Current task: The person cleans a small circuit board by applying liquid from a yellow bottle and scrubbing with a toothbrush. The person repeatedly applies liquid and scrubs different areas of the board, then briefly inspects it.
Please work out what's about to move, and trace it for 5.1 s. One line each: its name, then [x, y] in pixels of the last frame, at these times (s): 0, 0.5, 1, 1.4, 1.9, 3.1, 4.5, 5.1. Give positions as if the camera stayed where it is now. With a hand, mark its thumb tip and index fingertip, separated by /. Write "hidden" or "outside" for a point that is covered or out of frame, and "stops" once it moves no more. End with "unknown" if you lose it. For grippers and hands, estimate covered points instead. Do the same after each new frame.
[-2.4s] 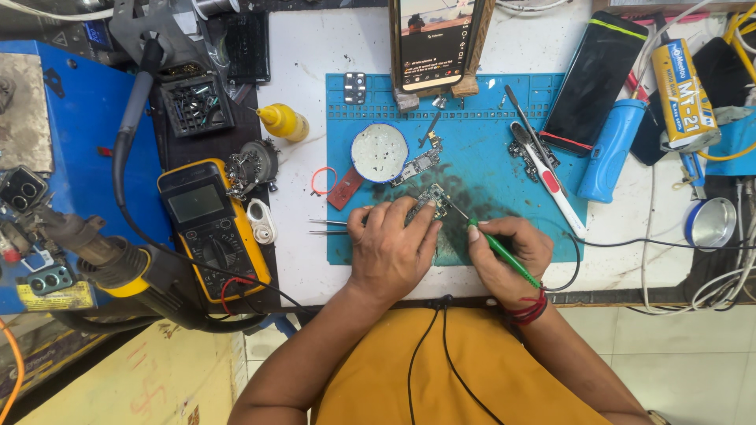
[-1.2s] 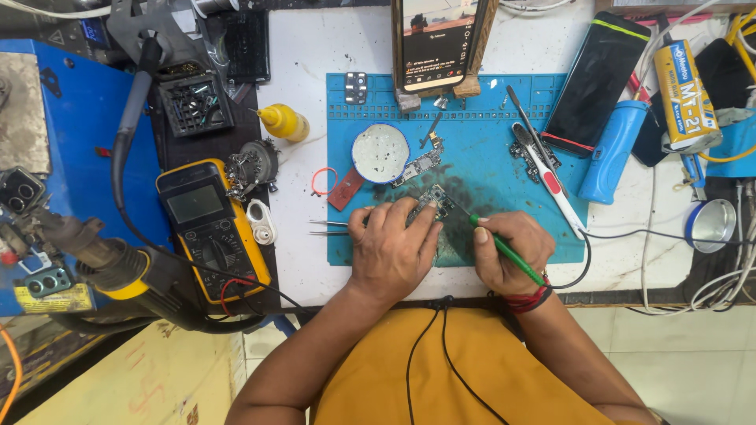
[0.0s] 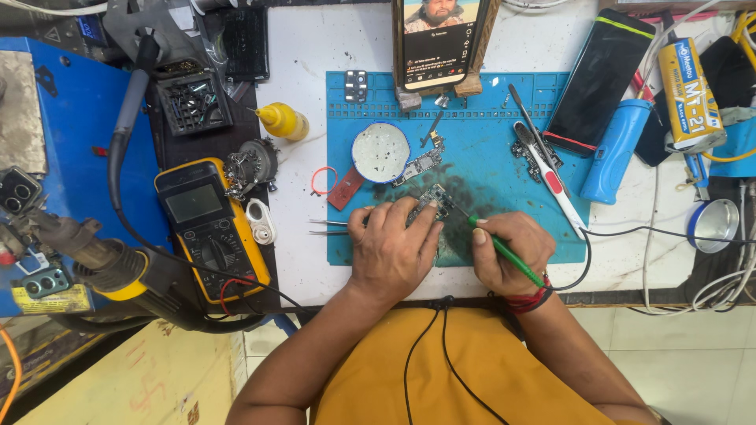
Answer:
green soldering iron: [500, 246] [500, 246] [499, 245] [499, 244] [511, 238] outside hidden hidden
white and red toothbrush: [552, 179] [552, 179] [552, 179] [552, 179] [552, 179] [552, 179] [553, 178] [543, 218]
small green circuit board: [431, 203] [431, 203] [431, 203] [431, 202] [433, 200] [438, 220] stops
left hand: [438, 227]/[433, 205] [438, 227]/[433, 205] [438, 227]/[433, 205] [439, 226]/[434, 205] [440, 225]/[434, 204] [429, 240]/[434, 218] stops
right hand: [480, 226]/[485, 224] [481, 226]/[485, 224] [481, 224]/[486, 224] [478, 225]/[484, 223] [492, 219]/[496, 216] outside [545, 196]/[563, 185] [550, 223]/[546, 212]

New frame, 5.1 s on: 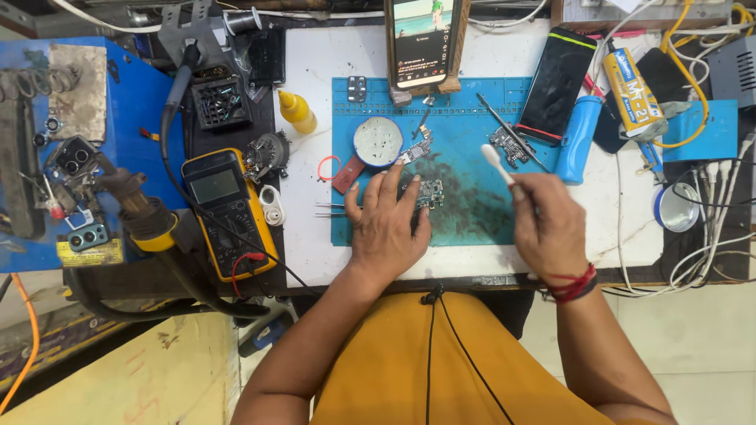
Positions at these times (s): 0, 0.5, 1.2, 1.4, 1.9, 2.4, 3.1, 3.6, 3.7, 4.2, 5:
white and red toothbrush: [517, 191] [469, 220] [480, 233] [469, 210] [479, 234] [465, 200] [509, 200] [479, 205] [500, 201] [491, 202] [475, 203]
right hand: [521, 191]/[517, 181] [464, 240]/[445, 205] [478, 238]/[451, 205] [480, 235]/[457, 201] [480, 238]/[456, 207] [472, 220]/[455, 196] [480, 210]/[457, 200] [473, 212]/[450, 201] [480, 216]/[457, 201] [472, 214]/[452, 202] [470, 214]/[445, 204]

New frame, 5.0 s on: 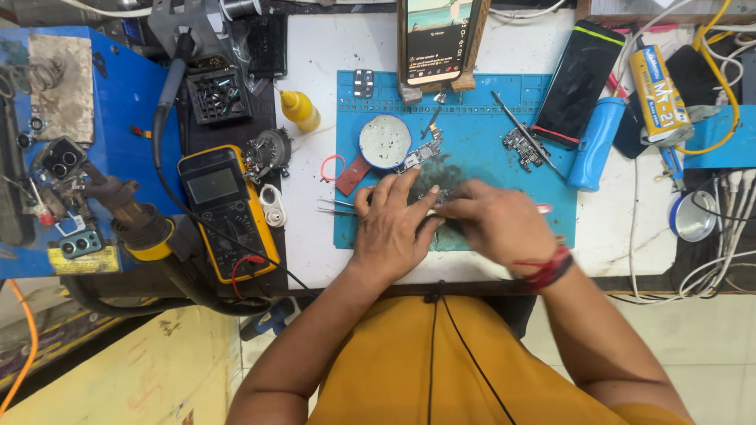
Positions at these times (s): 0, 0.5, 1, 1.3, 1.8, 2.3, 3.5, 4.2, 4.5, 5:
white and red toothbrush: [484, 210] [509, 210] [491, 214] [488, 213] [523, 197] [512, 200] [510, 229] [506, 216] [506, 220] [509, 214]
right hand: [479, 223]/[454, 211] [486, 225]/[461, 210] [480, 227]/[454, 218] [486, 224]/[458, 215] [499, 212]/[473, 199] [497, 210]/[473, 200] [485, 223]/[467, 203] [481, 213]/[463, 198] [476, 223]/[454, 208] [476, 212]/[459, 199]

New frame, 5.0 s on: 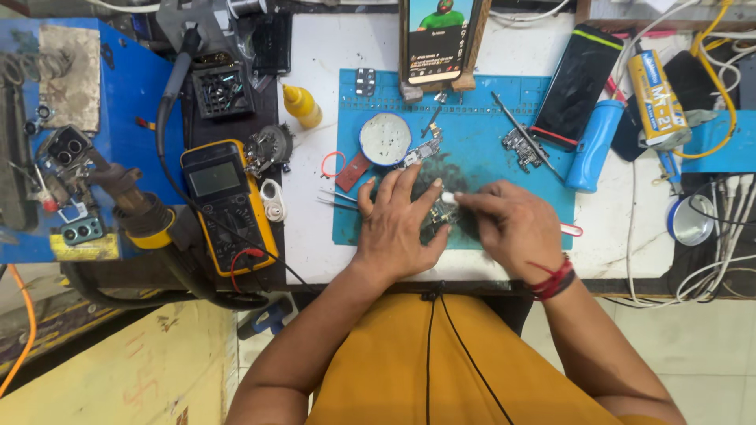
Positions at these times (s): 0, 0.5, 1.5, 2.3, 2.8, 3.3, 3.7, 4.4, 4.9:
white and red toothbrush: [509, 214] [504, 216] [456, 138] [519, 178] [500, 191] [492, 209] [421, 209] [452, 139] [462, 153]
yellow squeeze bottle: [302, 106] [302, 106] [302, 106] [302, 106] [306, 112] [307, 150] [314, 233] [351, 224] [360, 217]
metal tweezers: [343, 202] [343, 202] [343, 202] [343, 202] [343, 202] [343, 202] [350, 206] [323, 197] [323, 197]
left hand: [444, 231]/[436, 185] [444, 231]/[435, 185] [424, 242]/[427, 218] [333, 137]/[270, 103] [332, 120]/[276, 86] [326, 151]/[292, 126] [333, 233]/[306, 211] [369, 228]/[346, 205] [375, 221]/[355, 198]
right hand: [476, 212]/[459, 199] [474, 217]/[453, 204] [430, 139]/[419, 107] [497, 169]/[503, 154] [480, 180]/[476, 163] [468, 199]/[460, 181] [386, 221]/[388, 206] [434, 132]/[432, 100] [435, 149]/[429, 120]

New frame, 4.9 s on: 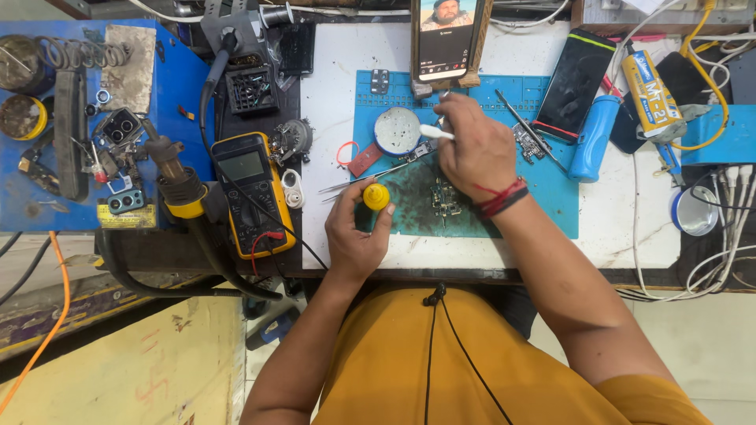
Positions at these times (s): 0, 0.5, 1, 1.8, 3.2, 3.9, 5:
white and red toothbrush: [470, 141] [453, 170] [510, 207] [528, 237] [518, 234] [512, 204] [510, 202]
yellow squeeze bottle: [376, 198] [371, 166] [405, 171] [442, 167] [338, 90] stops
left hand: [389, 205]/[371, 182] [386, 174]/[364, 147] [416, 188]/[405, 151] [428, 162]/[437, 144] [391, 156]/[379, 145] [453, 216]/[444, 157] [452, 217]/[446, 164]
right hand: [445, 138]/[440, 110] [419, 178]/[418, 155] [498, 192]/[478, 176] [515, 227]/[487, 207] [517, 223]/[496, 201] [493, 205]/[476, 190] [489, 207]/[468, 197]

